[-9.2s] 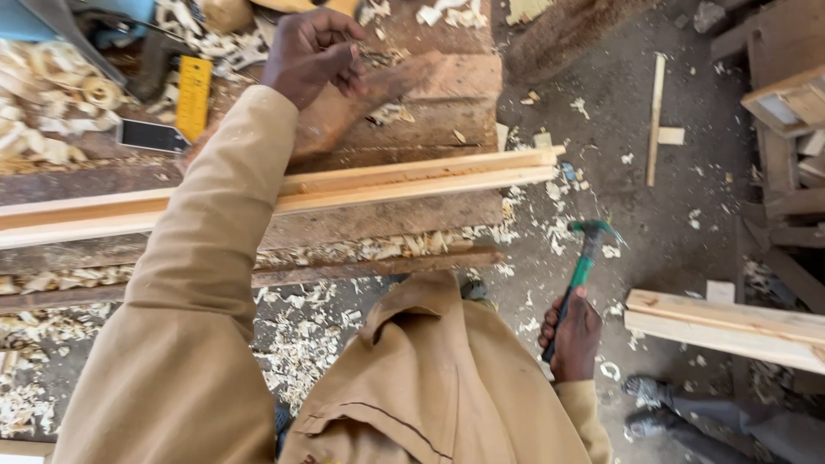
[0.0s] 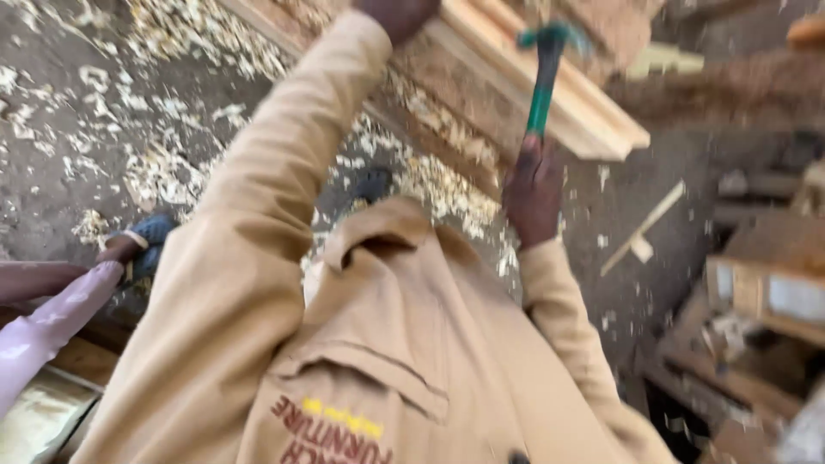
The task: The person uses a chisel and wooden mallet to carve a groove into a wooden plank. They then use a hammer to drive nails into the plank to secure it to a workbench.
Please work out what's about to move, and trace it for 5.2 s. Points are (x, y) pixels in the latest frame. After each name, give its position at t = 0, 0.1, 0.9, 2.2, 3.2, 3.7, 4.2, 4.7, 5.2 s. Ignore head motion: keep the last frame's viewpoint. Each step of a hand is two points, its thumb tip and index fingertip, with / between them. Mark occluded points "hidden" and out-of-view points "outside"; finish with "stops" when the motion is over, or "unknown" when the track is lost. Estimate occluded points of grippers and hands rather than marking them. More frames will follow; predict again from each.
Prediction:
green claw hammer: (541, 97) (576, 96) (550, 173) (544, 150) (551, 168) (553, 149) (549, 151) (523, 146) (521, 147)
long pale wooden plank: hidden (457, 32) outside outside outside outside outside outside outside
metal nail: hidden hidden hidden (509, 47) (495, 57) (502, 72) stops
right hand: (537, 141)/(524, 153) (562, 150)/(558, 164) (544, 204)/(522, 227) (533, 178)/(507, 207) (540, 194)/(516, 221) (533, 188)/(510, 201) (508, 202)/(497, 206) (501, 189)/(494, 177) (509, 180)/(490, 195)

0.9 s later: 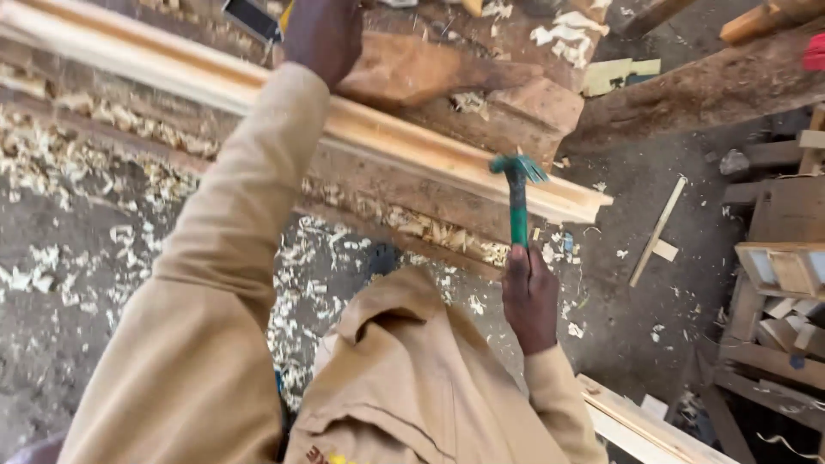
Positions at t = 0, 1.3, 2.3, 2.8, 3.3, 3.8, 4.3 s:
green claw hammer: (518, 219) (503, 204) (515, 217) (508, 204) (511, 200) (487, 202) (486, 202)
long pale wooden plank: (329, 122) (329, 122) (349, 103) (327, 99) (313, 95) stops
metal nail: hidden (447, 128) (441, 134) (450, 145) stops
left hand: (355, 5)/(359, 9) (446, 126)/(455, 122) (403, 124)/(429, 125) (425, 129)/(438, 128) (421, 131)/(441, 124) (420, 129)/(438, 125) (412, 124)/(445, 118)
right hand: (519, 250)/(509, 273) (499, 232)/(485, 261) (511, 244)/(498, 272) (498, 244)/(486, 256) (488, 254)/(479, 261) (478, 245)/(469, 234) (482, 235)/(472, 250)

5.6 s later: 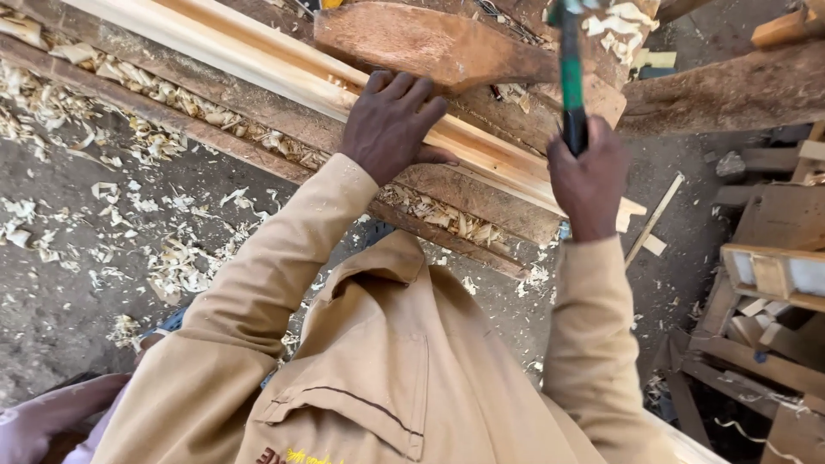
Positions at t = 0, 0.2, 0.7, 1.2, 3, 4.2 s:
green claw hammer: (571, 77) (573, 76) (677, 181) (659, 195) (516, 213) (638, 244)
long pale wooden plank: (316, 84) (329, 85) (331, 74) (338, 83) (349, 108) (344, 108)
left hand: (463, 167)/(437, 109) (466, 152)/(429, 103) (480, 127)/(438, 90) (469, 142)/(459, 120) (435, 175)/(449, 109) (439, 191)/(445, 115)
right hand: (554, 134)/(563, 149) (553, 70)/(574, 58) (634, 194)/(655, 181) (624, 211)/(635, 214) (516, 243)/(506, 254) (591, 253)/(596, 270)

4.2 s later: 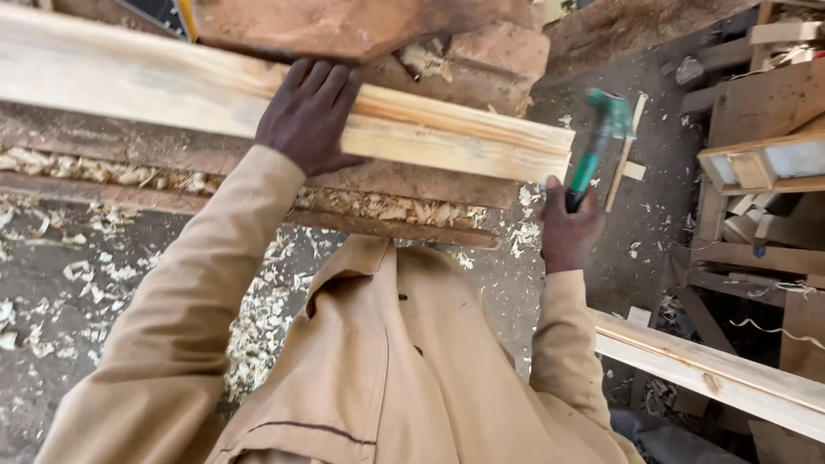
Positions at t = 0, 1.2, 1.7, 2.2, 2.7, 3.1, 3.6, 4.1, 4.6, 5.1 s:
green claw hammer: (590, 157) (633, 175) (527, 113) outside stops
long pale wooden plank: (264, 101) (187, 122) (156, 103) (122, 80) (383, 108) stops
wooden mallet: (342, 23) (342, 23) (342, 23) (317, 15) (530, 86) (652, 193) (692, 234) (673, 304) (557, 266) (555, 262)
slotted metal chisel blade: hidden hidden outside outside outside outside outside outside outside (710, 140)
left hand: (376, 157)/(354, 75) (60, 121)/outside outside outside (329, 15)/outside outside outside/(423, 1) (698, 47)/(686, 58) (715, 118)/(685, 128) (691, 146)/(661, 150)
right hand: (546, 179)/(554, 195) (601, 171)/(604, 174) (516, 137)/(524, 147) (410, 36)/outside (550, 168)/(579, 138) (580, 265)/(602, 275) (604, 275)/(614, 280) (598, 342)/(627, 350) (541, 311)/(554, 314) (544, 301)/(549, 306)

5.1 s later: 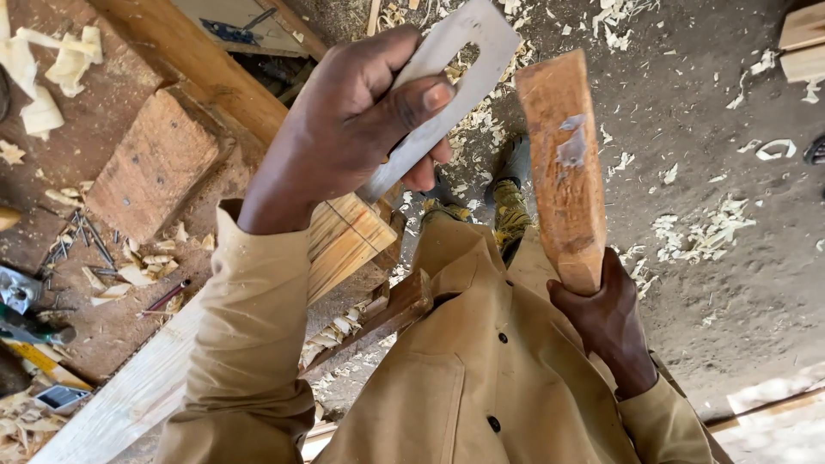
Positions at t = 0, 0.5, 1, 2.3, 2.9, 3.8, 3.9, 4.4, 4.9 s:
wooden mallet: (567, 180) (603, 153) (577, 165) (600, 144) (760, 177) (634, 159) (632, 167) (789, 245) (599, 157)
slotted metal chisel blade: (438, 97) (341, 148) (403, 84) (405, 167) (440, 164) (378, 186) (462, 194) (489, 175) (459, 187)
left hand: (452, 88)/(439, 104) (384, 45)/(384, 12) (405, 51)/(411, 48) (459, 110)/(470, 109) (465, 139)/(469, 140) (311, 35)/(384, 52) (434, 78)/(460, 74) (506, 138)/(503, 147) (501, 142)/(497, 146)
right hand: (554, 284)/(579, 267) (570, 276)/(597, 257) (562, 285)/(586, 266) (574, 269)/(593, 255) (617, 239)/(623, 231) (578, 278)/(607, 277) (578, 282)/(599, 286) (675, 241)/(715, 246) (595, 283)/(614, 237)

